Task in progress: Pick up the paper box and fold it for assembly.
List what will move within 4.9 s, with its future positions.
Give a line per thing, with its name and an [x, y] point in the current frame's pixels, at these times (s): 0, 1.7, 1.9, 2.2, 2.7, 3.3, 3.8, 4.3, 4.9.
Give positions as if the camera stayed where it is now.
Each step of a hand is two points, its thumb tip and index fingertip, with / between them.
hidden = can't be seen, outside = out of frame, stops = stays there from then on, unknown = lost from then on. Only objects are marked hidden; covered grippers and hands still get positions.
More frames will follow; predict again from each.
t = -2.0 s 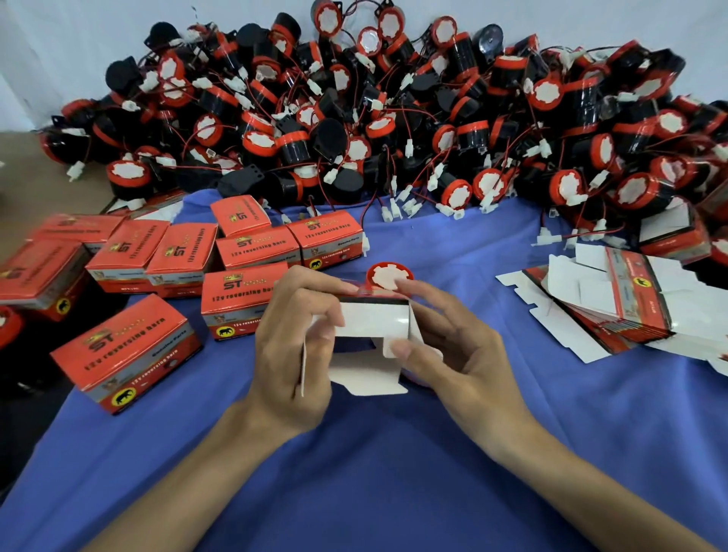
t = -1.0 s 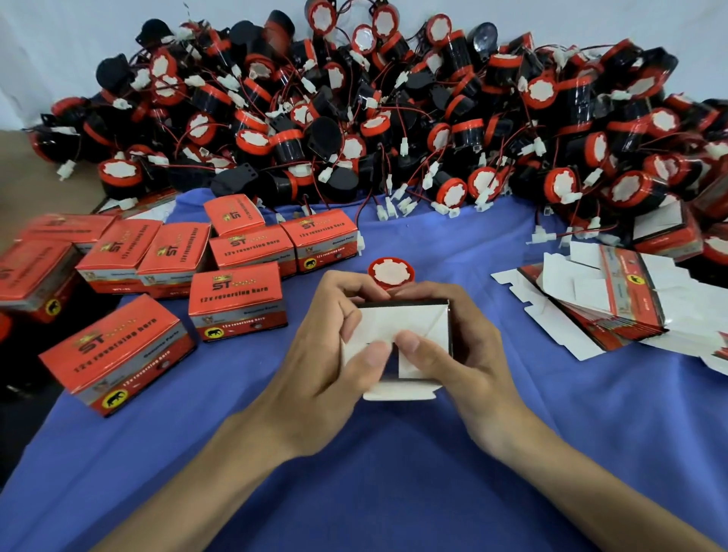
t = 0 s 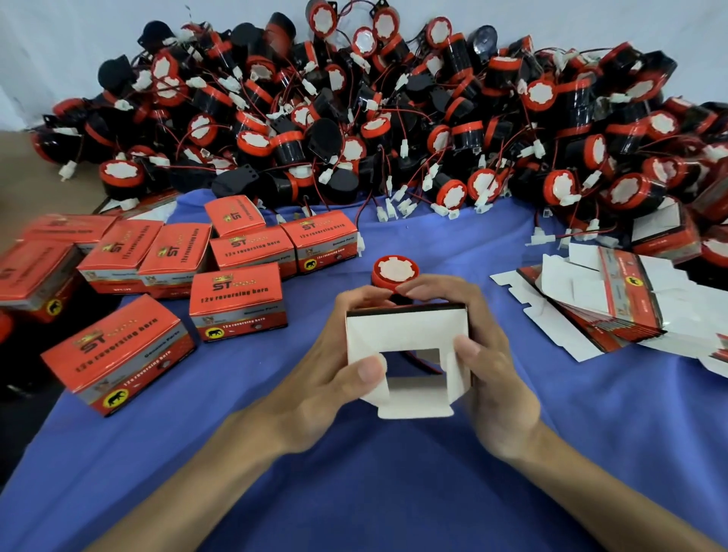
red and white paper box: [407, 353] [406, 344] [397, 344] [395, 345] [389, 340] [400, 332] [398, 331] [399, 331] [383, 326]
left hand: [391, 345]/[397, 299] [383, 327]/[407, 301] [380, 322]/[397, 306] [376, 330]/[391, 309] [365, 318]/[384, 304] [391, 335]/[376, 292] [388, 334]/[378, 294] [384, 341]/[379, 298] [377, 324]/[364, 283]
right hand: [448, 327]/[407, 292] [419, 334]/[418, 261] [413, 342]/[409, 265] [403, 348]/[406, 270] [411, 346]/[416, 257] [417, 323]/[431, 248] [407, 328]/[407, 267] [403, 335]/[408, 280] [380, 360]/[405, 262]

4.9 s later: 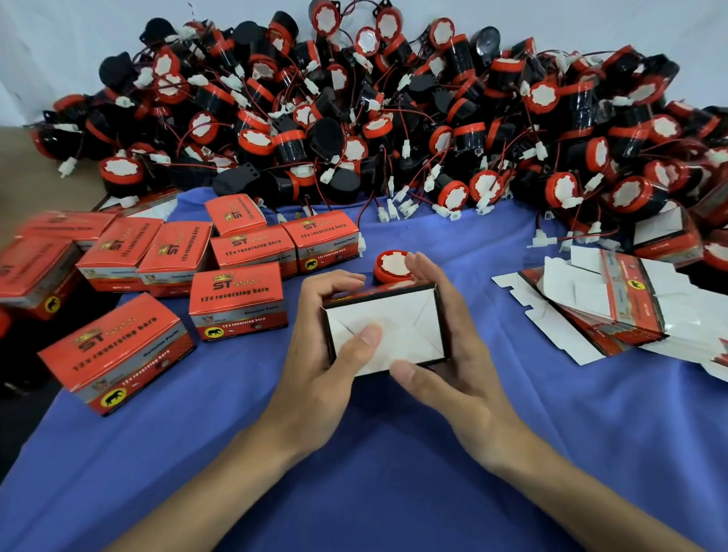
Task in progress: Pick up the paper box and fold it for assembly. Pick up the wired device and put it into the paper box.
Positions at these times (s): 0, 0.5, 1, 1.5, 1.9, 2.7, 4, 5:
red and white paper box: [384, 328] [400, 319] [389, 338] [358, 314] [337, 284] [349, 273] [346, 282] [346, 282]
red and black wired horn: [395, 271] [395, 271] [395, 271] [395, 271] [395, 271] [379, 355] [399, 389] [419, 365]
left hand: [378, 326]/[366, 284] [429, 368]/[379, 273] [380, 329]/[374, 267] [337, 324]/[348, 313] [366, 315]/[339, 290] [349, 314]/[350, 280] [401, 353]/[357, 366] [382, 373]/[383, 370]
right hand: [381, 362]/[407, 263] [431, 341]/[435, 240] [428, 315]/[404, 305] [414, 341]/[412, 332] [463, 338]/[445, 322] [405, 375]/[463, 400] [373, 436]/[365, 347] [381, 398]/[398, 345]

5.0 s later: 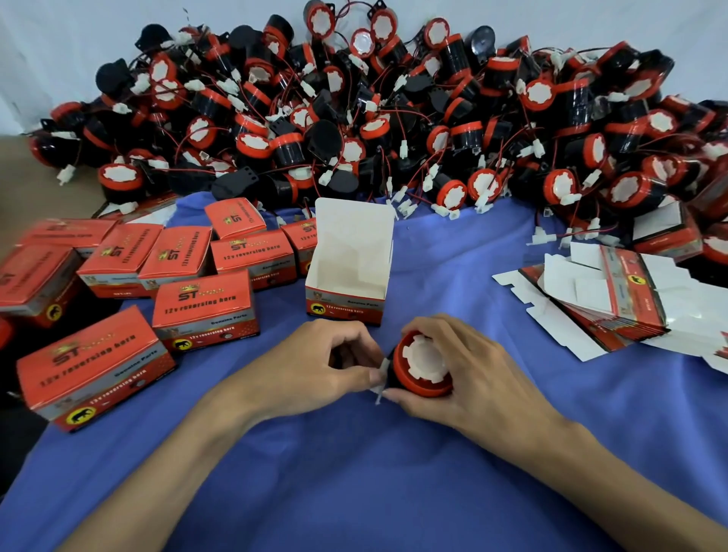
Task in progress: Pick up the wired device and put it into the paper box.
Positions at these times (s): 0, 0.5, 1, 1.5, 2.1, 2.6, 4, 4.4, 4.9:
red and white paper box: [348, 282] [348, 282] [348, 282] [349, 273] [360, 301] [354, 294] [356, 288] stops
red and black wired horn: [422, 364] [422, 370] [423, 373] [368, 275] [352, 257] [345, 269] [352, 261] stops
left hand: [385, 373]/[386, 371] [392, 373]/[389, 358] [396, 367]/[385, 357] [359, 278]/[354, 240] [332, 279]/[316, 267] [349, 318]/[315, 276] [356, 310]/[327, 268] stops
right hand: [385, 398]/[401, 345] [382, 411]/[372, 338] [386, 405]/[379, 343] [325, 306]/[320, 246] [320, 281]/[324, 239] [315, 290]/[317, 243] [354, 282]/[359, 232] [355, 278]/[375, 243] [365, 282]/[376, 261]

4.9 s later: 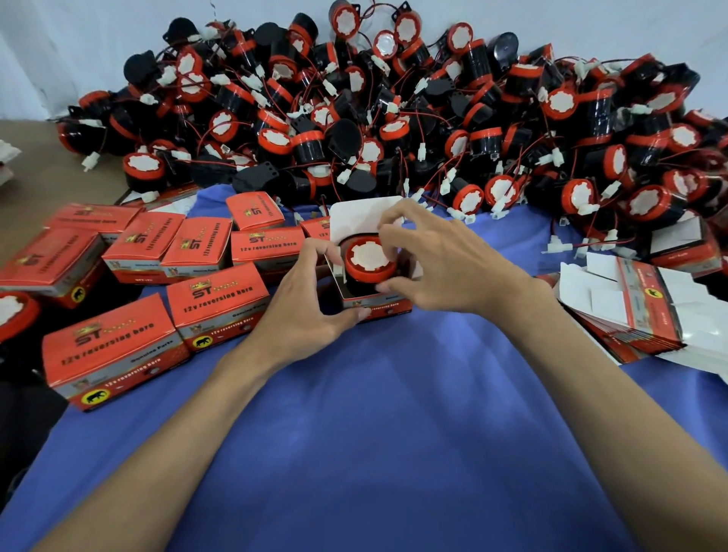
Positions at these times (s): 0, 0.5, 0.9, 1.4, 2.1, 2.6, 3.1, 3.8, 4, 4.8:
red and black wired horn: [370, 263] [375, 269] [377, 269] [374, 275] [367, 280] [374, 279] hidden hidden hidden hidden
left hand: [368, 307]/[342, 263] [374, 310]/[345, 261] [373, 312]/[351, 247] [371, 312]/[359, 244] [369, 312]/[362, 243] [369, 309]/[358, 229] [361, 278]/[380, 262] [366, 272]/[376, 251] [366, 278]/[372, 252] [362, 295]/[370, 266]
right hand: [381, 281]/[393, 260] [353, 280]/[369, 238] [359, 269]/[362, 243] [363, 272]/[346, 253] [373, 302]/[347, 291] [417, 207]/[396, 195] [390, 263]/[402, 239] [399, 270]/[389, 255] [397, 277]/[389, 248] [405, 287]/[407, 275]

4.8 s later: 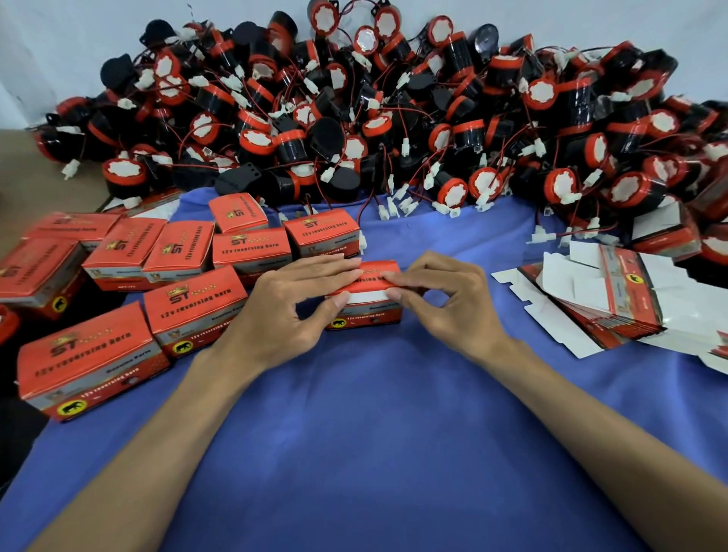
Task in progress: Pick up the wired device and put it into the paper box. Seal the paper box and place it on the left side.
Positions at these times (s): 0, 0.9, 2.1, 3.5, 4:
red and white paper box: [364, 294] [368, 295] [365, 292] [310, 271] [311, 276]
left hand: [347, 293]/[354, 264] [360, 302]/[368, 272] [355, 301]/[365, 273] [330, 290]/[341, 274] [338, 285]/[344, 276]
right hand: [390, 283]/[392, 271] [382, 288]/[387, 281] [383, 286]/[385, 271] [476, 258]/[486, 219] [552, 280]/[548, 269]

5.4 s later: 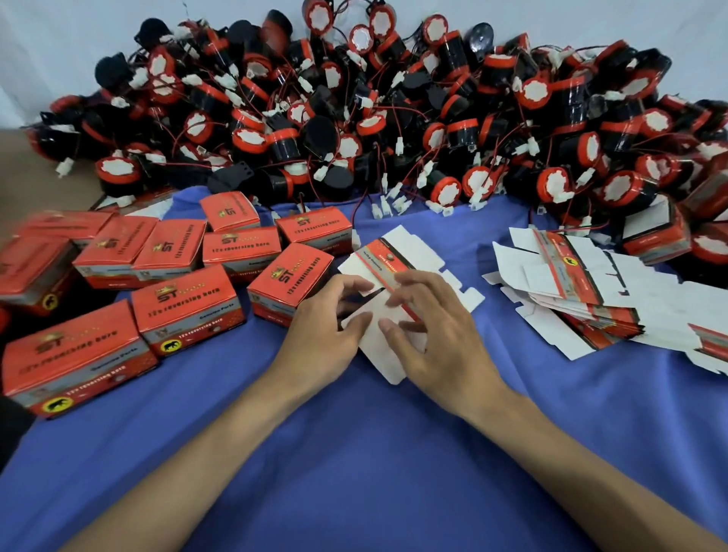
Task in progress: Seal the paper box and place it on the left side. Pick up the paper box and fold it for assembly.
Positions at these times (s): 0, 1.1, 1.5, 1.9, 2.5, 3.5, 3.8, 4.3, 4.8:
red and white paper box: [400, 290] [397, 294] [386, 306] [375, 323] [372, 322] [378, 321] [385, 324] [389, 328] [395, 330]
left hand: [368, 310]/[376, 284] [354, 310]/[382, 255] [330, 280]/[363, 278] [352, 306]/[359, 236] [347, 280]/[372, 263] [361, 285]/[355, 248] [364, 287]/[372, 246] [367, 284]/[380, 260] [375, 287]/[378, 316]
right hand: [381, 317]/[386, 299] [442, 318]/[418, 233] [424, 319]/[395, 264] [410, 333]/[388, 266] [393, 310]/[399, 258] [403, 300]/[428, 245] [405, 303]/[422, 252] [405, 286]/[423, 258] [412, 287]/[406, 290]

